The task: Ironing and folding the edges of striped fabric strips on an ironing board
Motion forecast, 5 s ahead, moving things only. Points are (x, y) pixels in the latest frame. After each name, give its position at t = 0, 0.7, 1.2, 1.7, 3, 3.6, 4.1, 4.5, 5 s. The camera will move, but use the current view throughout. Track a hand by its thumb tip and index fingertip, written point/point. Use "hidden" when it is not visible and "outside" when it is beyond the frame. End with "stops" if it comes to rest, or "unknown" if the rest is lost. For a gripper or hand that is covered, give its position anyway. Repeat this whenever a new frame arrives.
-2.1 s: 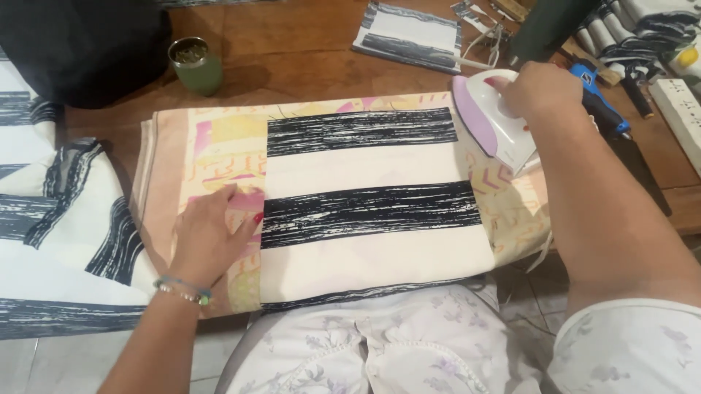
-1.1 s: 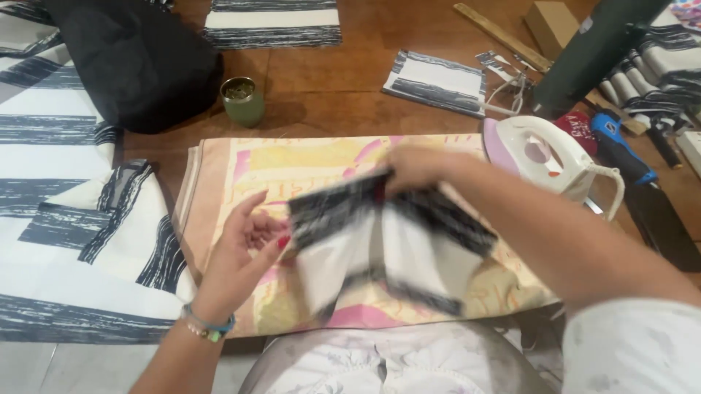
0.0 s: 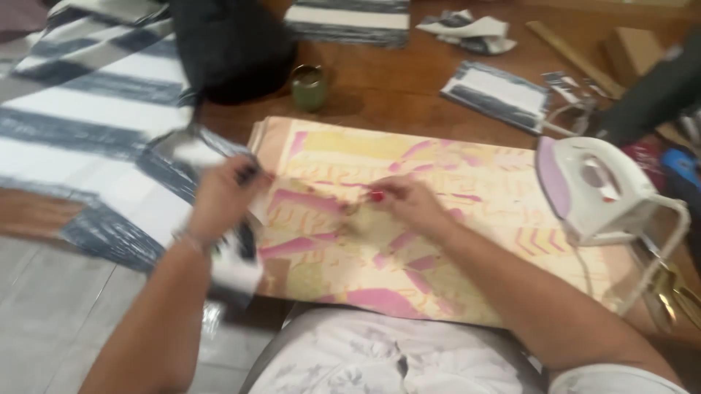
white and lilac iron: (589, 188) (589, 188) (589, 188) (589, 188) (589, 188) (576, 181) (440, 210) (490, 179) (476, 192)
large striped fabric panel: (208, 208) (390, 333) (452, 248) (460, 72) (422, 174) stops
left hand: (265, 180)/(261, 173) (427, 322)/(435, 295) (395, 146)/(390, 146) (383, 36)/(402, 28) (342, 157)/(334, 156) (343, 206)/(341, 180) (335, 210)/(338, 190) (337, 209)/(338, 190) (341, 209)/(337, 190)
right hand: (381, 194)/(368, 183) (444, 294)/(421, 285) (571, 165)/(555, 166) unknown

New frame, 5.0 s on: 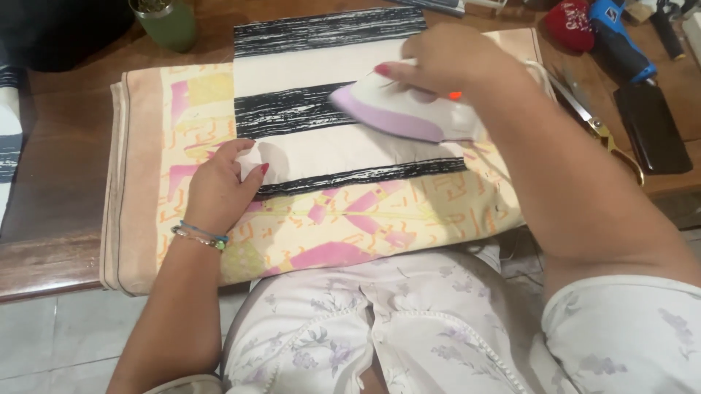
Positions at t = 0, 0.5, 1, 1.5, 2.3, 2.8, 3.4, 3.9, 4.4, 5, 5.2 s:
white and lilac iron: (405, 107) (445, 150) (392, 159) (263, 184) (414, 169) (300, 189) (261, 194) (438, 164) (306, 186) (336, 95) (404, 83)
left hand: (259, 169)/(249, 147) (257, 182)/(253, 156) (247, 180)/(243, 142) (147, 157)/(144, 142) (158, 165)/(162, 149) (157, 163)/(162, 145) (136, 160)/(148, 147) (145, 161)/(158, 147) (142, 165)/(155, 147) (248, 178)/(228, 150) (245, 177)/(229, 153)
right hand: (379, 70)/(420, 83) (428, 130)/(458, 121) (391, 147)/(422, 126) (232, 173)/(272, 151) (408, 148)/(447, 142) (286, 165)/(336, 155) (240, 174)/(282, 153) (434, 144)/(474, 143) (299, 166)/(330, 144) (305, 44)/(354, 71) (382, 27)/(436, 53)

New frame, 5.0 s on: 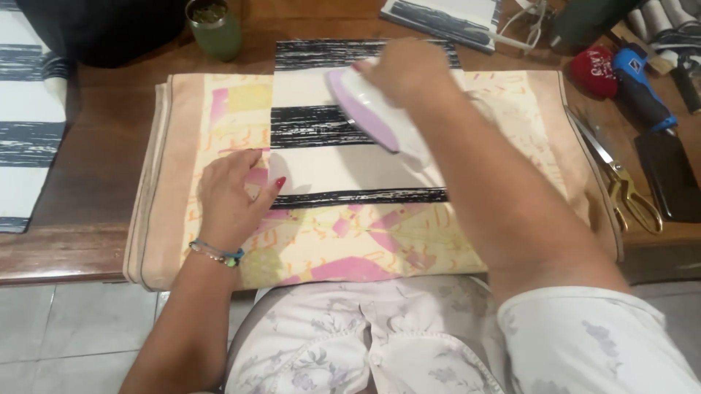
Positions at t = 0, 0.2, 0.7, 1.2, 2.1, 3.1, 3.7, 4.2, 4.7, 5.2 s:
white and lilac iron: (378, 112) (442, 107) (516, 105) (530, 107) (530, 107) (461, 123) (313, 122) (342, 216) (306, 174) (412, 120)
large striped fabric panel: (356, 126) (356, 126) (356, 126) (374, 118) (383, 197) stops
left hand: (278, 182)/(262, 154) (275, 181)/(262, 157) (290, 210)/(293, 177) (299, 176)/(299, 166) (289, 209)/(290, 181) (285, 197)/(278, 168) (278, 189)/(266, 155) (220, 158)/(227, 145) (214, 157)/(217, 142) (284, 204)/(280, 165)
right hand: (349, 62)/(391, 91) (423, 52)/(471, 81) (526, 62)/(556, 44) (473, 187)/(465, 179) (528, 132)/(527, 125) (445, 99)/(505, 105) (297, 98)/(339, 103) (337, 206)/(365, 180) (296, 155)/(326, 138) (394, 90)/(435, 97)

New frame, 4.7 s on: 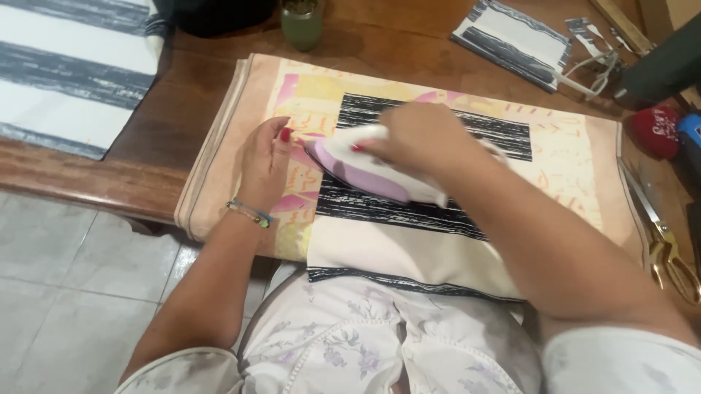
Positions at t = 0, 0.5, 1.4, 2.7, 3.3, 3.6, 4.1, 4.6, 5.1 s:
white and lilac iron: (370, 164) (472, 135) (493, 186) (646, 101) (624, 144) stops
large striped fabric panel: (422, 202) (422, 202) (422, 202) (422, 202) (422, 202) (424, 207) (396, 230) (461, 38) outside
left hand: (285, 132)/(287, 119) (333, 189)/(336, 153) (334, 193)/(332, 154) (329, 186)/(322, 163) (338, 183)/(315, 177) (338, 188)/(314, 171) (334, 168)/(300, 123) (327, 176)/(308, 130) (335, 170)/(324, 147)
right hand: (361, 145)/(388, 136) (462, 104)/(499, 119) (486, 177)/(515, 166) (662, 107)/(678, 125) (605, 190)/(637, 178) (514, 218)/(537, 217) (459, 294)/(435, 281) unknown

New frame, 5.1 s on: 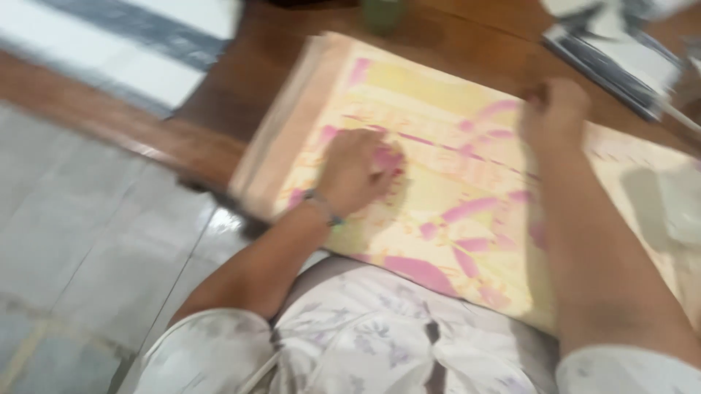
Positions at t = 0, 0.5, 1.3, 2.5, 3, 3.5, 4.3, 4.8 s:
left hand: (396, 168)/(389, 142) (225, 89)/(202, 75) (221, 85)/(199, 70) (356, 35)/outside (360, 34)/outside (361, 33)/outside stops
right hand: (536, 96)/(531, 92) (533, 95)/(536, 84) (526, 99)/(532, 84) (555, 94)/(560, 68) outside outside outside unknown

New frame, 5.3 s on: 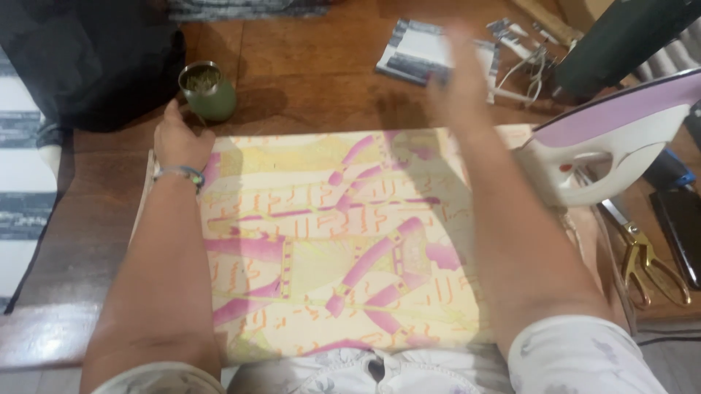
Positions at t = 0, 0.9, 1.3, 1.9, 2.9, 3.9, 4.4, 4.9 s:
stack of small striped fabric pieces: (427, 57) (397, 76) (339, 111) (364, 144) (365, 145) (363, 146) (365, 151) (356, 124)
small striped fabric piece: hidden hidden hidden hidden hidden (391, 242) (398, 259) (397, 259)
left hand: (206, 131)/(175, 102) (182, 129)/(154, 98) (239, 128)/(242, 91) (329, 165)/(328, 136) (328, 167)/(319, 128) (308, 141)/(310, 148) (312, 143)/(308, 118) (290, 95)/(298, 62)
right hand: (438, 68)/(455, 26) (412, 117)/(393, 97) (387, 114)/(364, 101) (387, 112)/(380, 96) (393, 113)/(386, 111) (455, 288)/(452, 283) (469, 289)/(464, 284) (468, 289)/(464, 284)

